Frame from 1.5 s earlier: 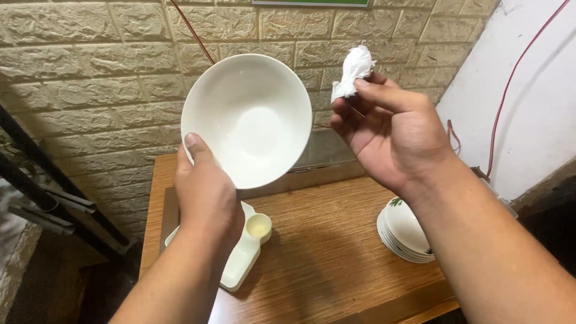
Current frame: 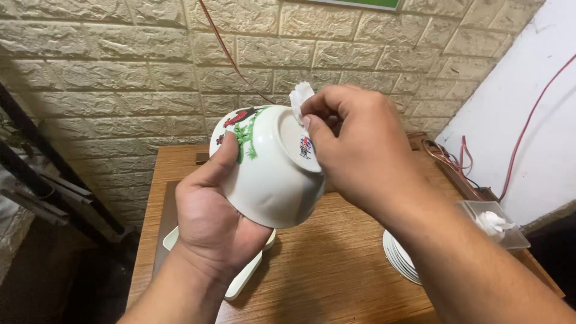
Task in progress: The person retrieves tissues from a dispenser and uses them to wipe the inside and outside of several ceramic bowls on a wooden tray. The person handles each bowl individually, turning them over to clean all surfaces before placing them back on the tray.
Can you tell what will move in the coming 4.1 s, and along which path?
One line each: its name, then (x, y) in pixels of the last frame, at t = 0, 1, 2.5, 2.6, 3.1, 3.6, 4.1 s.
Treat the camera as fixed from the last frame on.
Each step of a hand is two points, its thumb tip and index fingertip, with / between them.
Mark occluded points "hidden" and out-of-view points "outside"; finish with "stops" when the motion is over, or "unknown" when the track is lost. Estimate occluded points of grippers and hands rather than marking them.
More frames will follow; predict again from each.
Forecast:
white ceramic rooster bowl: (268, 166) (222, 146) (250, 197) (248, 198) (310, 224) (436, 288) outside
crumpled white tissue: (301, 99) hidden (285, 146) (279, 144) (335, 160) (407, 205) outside
left hand: (222, 134)/(266, 115) (164, 125)/(229, 122) (180, 159)/(246, 149) (183, 160)/(245, 150) (234, 188)/(300, 170) (452, 300)/outside outside
right hand: (301, 116)/(302, 117) (214, 194)/(202, 172) (294, 145)/(287, 144) (286, 145)/(280, 146) (348, 175)/(338, 164) (433, 220)/(409, 205) outside/(458, 315)

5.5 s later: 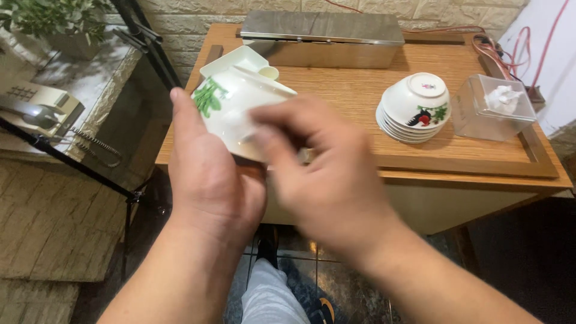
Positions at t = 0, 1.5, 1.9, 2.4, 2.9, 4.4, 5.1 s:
white ceramic rooster bowl: (238, 110) outside outside outside outside (272, 122) (289, 83)
crumpled white tissue: (245, 128) outside (236, 11) (221, 26) hidden (343, 131) (420, 111)
left hand: (175, 95)/(241, 74) outside outside outside (224, 17)/(224, 16) (253, 132)/(259, 143) (298, 107)/(293, 112)
right hand: (260, 135)/(255, 122) (232, 3)/(237, 2) (240, 9)/(239, 7) (216, 15)/(213, 18) (235, 39)/(232, 36) (350, 125)/(343, 125) (419, 95)/(412, 105)

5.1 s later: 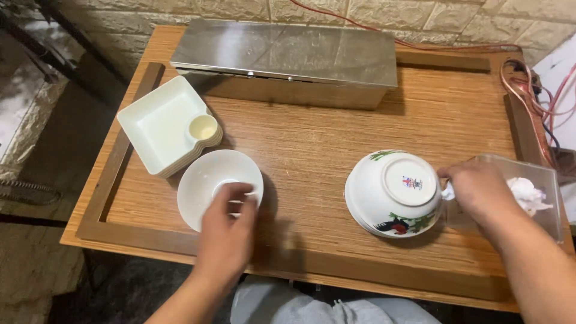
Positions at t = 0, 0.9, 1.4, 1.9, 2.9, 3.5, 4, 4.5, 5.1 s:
white ceramic rooster bowl: (398, 192) (413, 171) (359, 132) (278, 128) (290, 133) (250, 109) (270, 108) (288, 72) (393, 86)
crumpled white tissue: (447, 191) (432, 149) (421, 120) (332, 88) (370, 107) (309, 120) (332, 96) (370, 78) (469, 42)
left hand: (254, 197)/(252, 192) (396, 152)/(358, 171) (316, 97)/(337, 96) (263, 95)/(296, 92) (292, 94)/(299, 92) (252, 77)/(262, 81) (276, 75)/(277, 82) (258, 42)/(270, 48) (345, 48)/(367, 42)
right hand: (450, 170)/(437, 175) (440, 135)/(447, 165) (434, 95)/(422, 95) (334, 79)/(354, 62) (370, 100)/(373, 93) (310, 120)/(308, 110) (339, 94)/(337, 85) (386, 76)/(389, 61) (474, 45)/(482, 35)

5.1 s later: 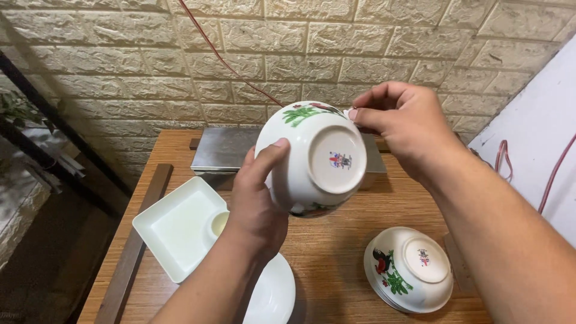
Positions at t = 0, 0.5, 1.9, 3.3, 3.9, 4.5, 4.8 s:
white ceramic rooster bowl: (311, 158) (234, 126) (271, 192) (240, 208) (255, 219) (275, 240) (246, 227)
crumpled white tissue: (349, 113) (257, 179) (295, 154) (244, 251) (285, 256) (264, 270) (252, 277)
left hand: (275, 139)/(288, 128) (180, 117)/(205, 100) (220, 178)/(256, 152) (181, 230)/(229, 175) (190, 234)/(232, 185) (212, 249)/(257, 197) (183, 250)/(229, 197)
right hand: (353, 115)/(354, 108) (262, 195)/(259, 189) (305, 155)/(303, 148) (251, 244)/(240, 240) (281, 257)/(268, 258) (258, 257)/(248, 255) (268, 281)/(257, 285)

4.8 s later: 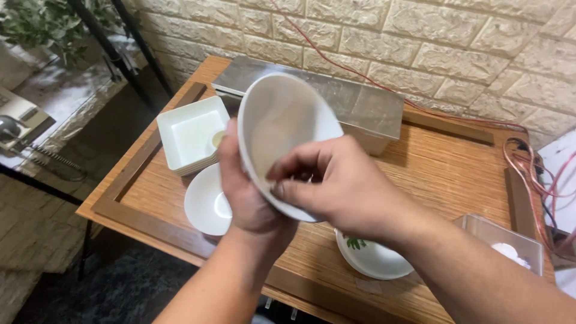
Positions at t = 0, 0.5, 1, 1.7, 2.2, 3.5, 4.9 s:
white ceramic rooster bowl: (288, 142) (298, 136) (302, 128) (279, 71) (260, 87) (286, 143) (280, 120)
crumpled white tissue: (271, 184) (294, 177) (335, 104) (316, 62) (290, 104) hidden (260, 149)
left hand: (232, 127)/(288, 109) (242, 108)/(291, 96) (256, 96)/(304, 89) (223, 40)/(284, 31) (220, 53)/(276, 51) (260, 101)/(307, 108) (248, 87)/(297, 89)
right hand: (281, 196)/(271, 193) (309, 187)/(297, 182) (318, 101)/(318, 91) (328, 65)/(321, 56) (292, 113)/(294, 104) (294, 116)/(295, 112) (255, 155)/(260, 156)

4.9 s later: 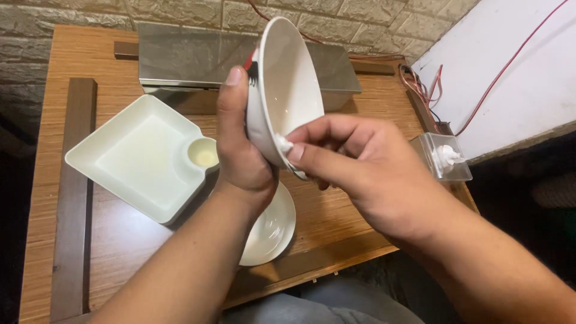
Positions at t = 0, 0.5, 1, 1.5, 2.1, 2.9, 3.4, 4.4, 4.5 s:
white ceramic rooster bowl: (283, 97) (306, 72) (443, 104) (476, 200) (209, 139) (179, 144) (180, 140) (175, 128) (175, 128)
white ceramic rooster bowl: (338, 113) (338, 113) (338, 113) (338, 113) (338, 113) (338, 113) (338, 113) (338, 113) (324, 103)
crumpled white tissue: (285, 146) (320, 144) (384, 150) (308, 129) (234, 109) (219, 132) (218, 134) (345, 96) (345, 97)
left hand: (229, 61)/(275, 47) (218, 42)/(270, 22) (323, 88)/(359, 63) (350, 184)/(338, 119) (103, 126)/(165, 105) (154, 160)/(145, 148) (159, 158)/(147, 147) (304, 101)/(273, 108) (314, 89)/(271, 104)
right hand: (292, 157)/(282, 155) (332, 144)/(321, 138) (389, 139)/(384, 137) (356, 176)/(345, 168) (239, 114)/(235, 115) (222, 134)/(225, 133) (220, 136)/(224, 133) (350, 92)/(351, 95) (347, 96)/(346, 98)

